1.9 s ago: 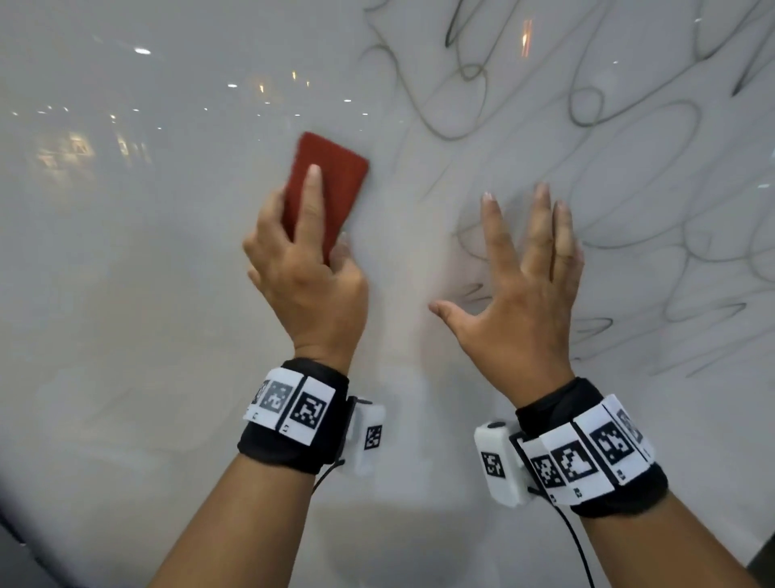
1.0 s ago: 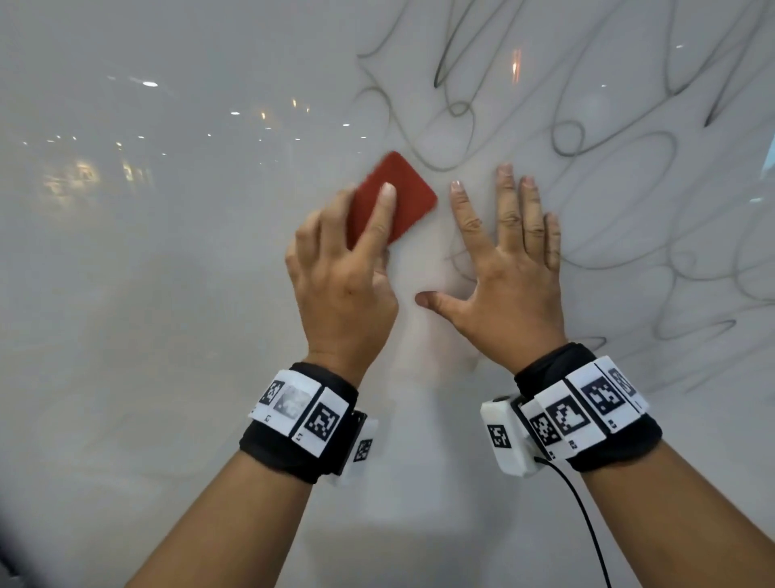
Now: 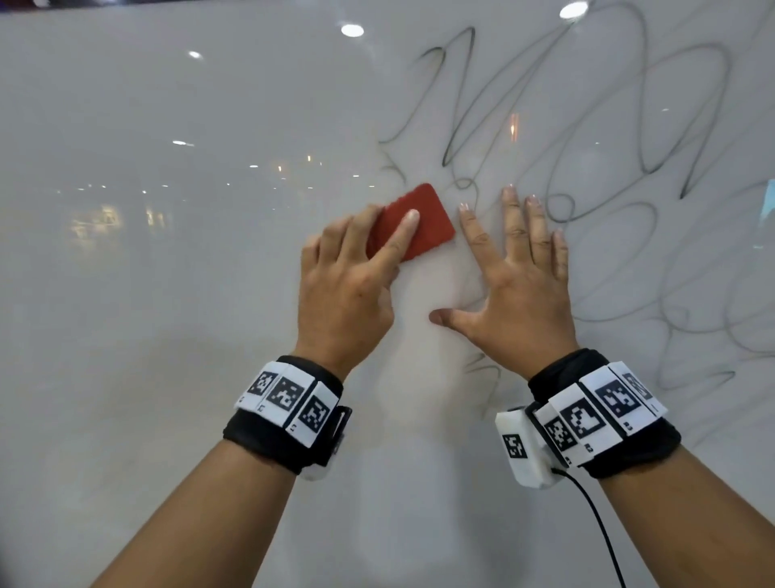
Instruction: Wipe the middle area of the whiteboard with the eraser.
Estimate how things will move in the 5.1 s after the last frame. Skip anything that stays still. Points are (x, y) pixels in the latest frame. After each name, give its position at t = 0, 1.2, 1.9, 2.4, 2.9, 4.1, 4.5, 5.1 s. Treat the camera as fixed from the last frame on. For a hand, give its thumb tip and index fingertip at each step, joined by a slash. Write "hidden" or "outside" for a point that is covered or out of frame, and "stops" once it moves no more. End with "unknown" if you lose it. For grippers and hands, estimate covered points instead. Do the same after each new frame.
red whiteboard eraser: (398, 229) (342, 158) (406, 180) (391, 192) (400, 117) (478, 47) (508, 29) (461, 102)
left hand: (380, 269)/(401, 209) (347, 211)/(334, 139) (386, 223)/(411, 164) (403, 220)/(318, 116) (399, 222)/(313, 140) (425, 224)/(377, 156) (444, 233)/(391, 158) (445, 235)/(393, 158)
right hand: (430, 313)/(470, 204) (431, 260)/(468, 139) (430, 260)/(470, 141) (422, 222)/(406, 175) (429, 166)/(412, 99) (492, 115)/(491, 44) (521, 96)/(523, 25) (480, 162)/(478, 100)

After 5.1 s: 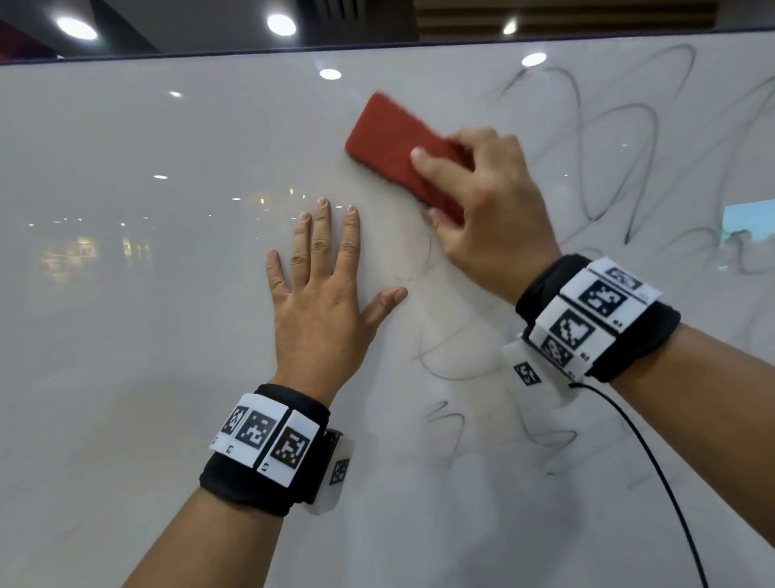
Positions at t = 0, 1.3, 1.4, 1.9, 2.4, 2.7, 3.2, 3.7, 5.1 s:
red whiteboard eraser: (409, 155) (368, 279) (362, 287) (352, 270) (384, 282) (376, 313) (399, 323) (417, 399) (391, 381)
left hand: (400, 283)/(345, 208) (360, 300)/(301, 245) (375, 290)/(317, 238) (370, 308)/(331, 239) (371, 332)/(366, 268) (363, 357)/(365, 298) (383, 364)/(391, 309) (386, 426)/(422, 387) (375, 410)/(391, 366)
right hand: (432, 211)/(426, 154) (383, 328)/(381, 284) (393, 328)/(376, 299) (470, 317)/(485, 240) (471, 362)/(485, 248) (476, 379)/(485, 255) (474, 380)/(485, 257) (489, 415)/(493, 290) (488, 422)/(494, 299)

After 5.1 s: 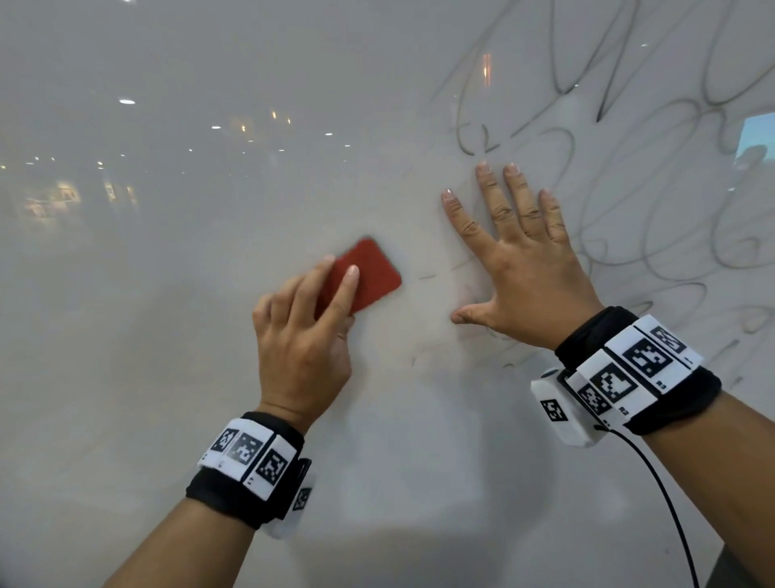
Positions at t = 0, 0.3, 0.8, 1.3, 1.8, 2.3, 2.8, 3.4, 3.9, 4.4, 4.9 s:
red whiteboard eraser: (351, 284) (382, 357) (395, 346) (387, 339) (418, 336) (463, 345) (479, 368) (499, 367) (520, 362) (549, 356) (538, 368)
left hand: (338, 313)/(349, 268) (357, 378)/(399, 347) (368, 364)/(415, 332) (388, 358)/(363, 275) (385, 363)/(350, 272) (407, 360)/(369, 267) (418, 333)/(370, 264) (449, 330)/(375, 273) (467, 339)/(379, 280) (469, 336)/(386, 286) (464, 339)/(391, 298)
right hand: (450, 321)/(455, 193) (451, 322)/(456, 194) (457, 326)/(454, 196) (405, 363)/(404, 321) (411, 363)/(431, 324) (440, 371)/(468, 336) (464, 391)/(488, 357) (471, 385)/(503, 358) (504, 376)/(529, 356) (523, 369)/(553, 352) (511, 382)/(542, 363)

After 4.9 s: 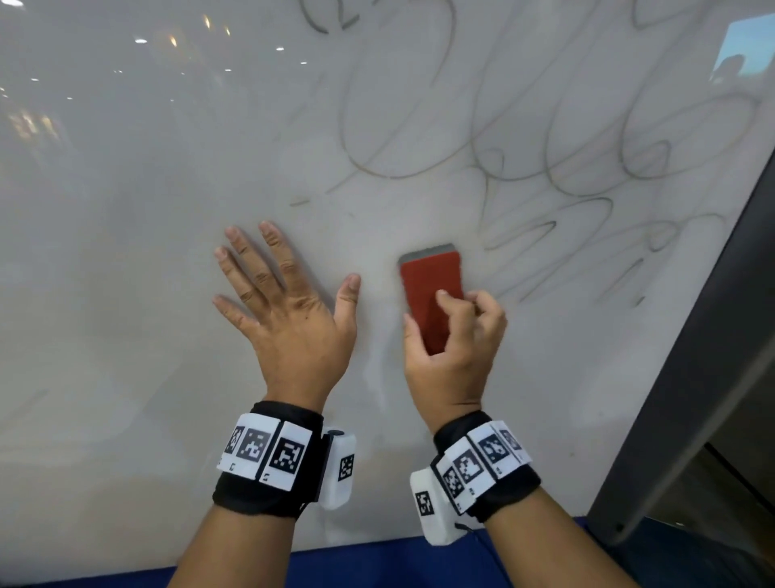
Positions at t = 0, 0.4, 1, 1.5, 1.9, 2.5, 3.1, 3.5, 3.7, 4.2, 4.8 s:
red whiteboard eraser: (436, 299) (453, 299) (515, 299) (476, 303) (507, 297) (550, 292) (521, 305) (537, 307) (585, 297) (559, 309) (624, 299)
left hand: (354, 273)/(264, 230) (356, 277)/(269, 239) (401, 282)/(304, 246) (421, 283)/(324, 250) (449, 297)/(375, 236) (483, 300)/(436, 234) (472, 317)/(455, 237) (499, 311)/(463, 240) (506, 313)/(464, 241) (503, 314)/(481, 245) (498, 322)/(479, 249)
right hand: (410, 316)/(438, 294) (415, 312)/(455, 292) (481, 311)/(516, 294) (454, 323)/(476, 300) (479, 315)/(507, 271) (521, 307)/(553, 268) (499, 325)/(524, 285) (516, 327)/(541, 287) (555, 312)/(591, 276) (536, 327)/(566, 290) (587, 312)/(634, 278)

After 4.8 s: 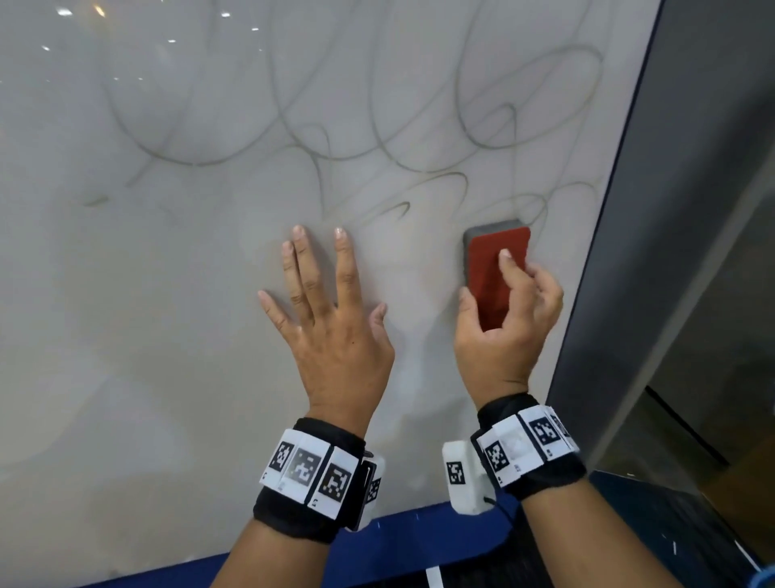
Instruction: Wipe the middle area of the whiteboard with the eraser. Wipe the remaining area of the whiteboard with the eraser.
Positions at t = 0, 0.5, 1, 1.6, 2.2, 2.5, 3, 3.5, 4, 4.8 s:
red whiteboard eraser: (496, 276) (466, 285) (481, 273) (475, 213) (497, 259) (495, 223) (502, 220) (527, 251) (570, 217) (547, 231)
left hand: (378, 310)/(334, 235) (376, 307)/(341, 235) (441, 307)/(450, 240) (446, 253)/(474, 200) (507, 289)/(533, 253) (494, 252)/(526, 215) (505, 247)/(529, 223) (525, 276)/(564, 236) (450, 294)/(442, 196) (352, 284)/(291, 201)
right hand: (466, 292)/(502, 254) (439, 300)/(470, 262) (456, 287)/(488, 256) (522, 296)/(562, 252) (505, 305)/(557, 269) (512, 317)/(558, 268) (527, 322)/(562, 268) (515, 294)/(584, 253) (533, 246)/(604, 206) (506, 233)/(593, 203)

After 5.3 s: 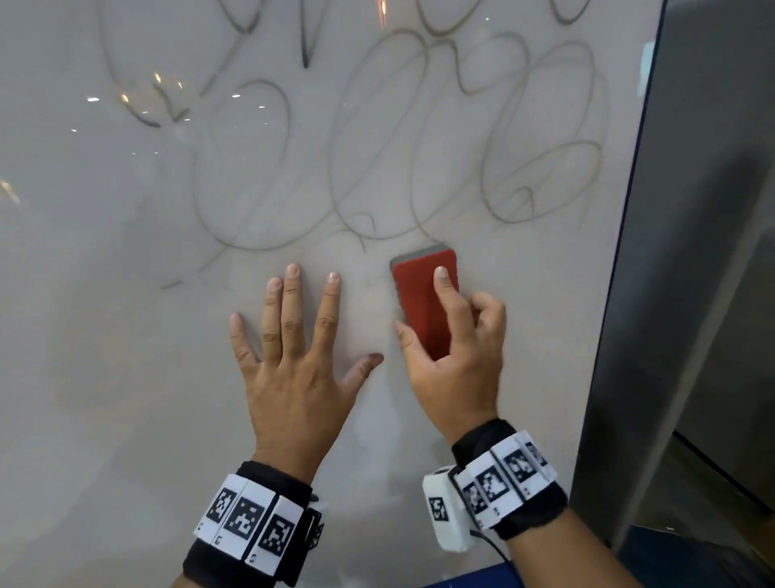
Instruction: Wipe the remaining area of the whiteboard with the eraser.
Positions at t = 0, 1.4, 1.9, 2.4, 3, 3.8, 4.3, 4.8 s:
red whiteboard eraser: (429, 304) (393, 274) (323, 281) (236, 289) (151, 259) (241, 256) (212, 219) (245, 206)
left hand: (373, 350)/(323, 278) (273, 362)/(197, 292) (217, 347)/(103, 268) (197, 355)/(108, 276) (166, 318)/(94, 260) (206, 315)/(200, 250) (202, 287)/(166, 225) (239, 280)/(201, 215)
right hand: (401, 322)/(443, 267) (355, 288)/(399, 245) (287, 298)/(325, 252) (207, 310)/(239, 259) (310, 272)/(333, 213) (307, 303)/(365, 220) (321, 321)/(370, 228) (343, 331)/(393, 239)

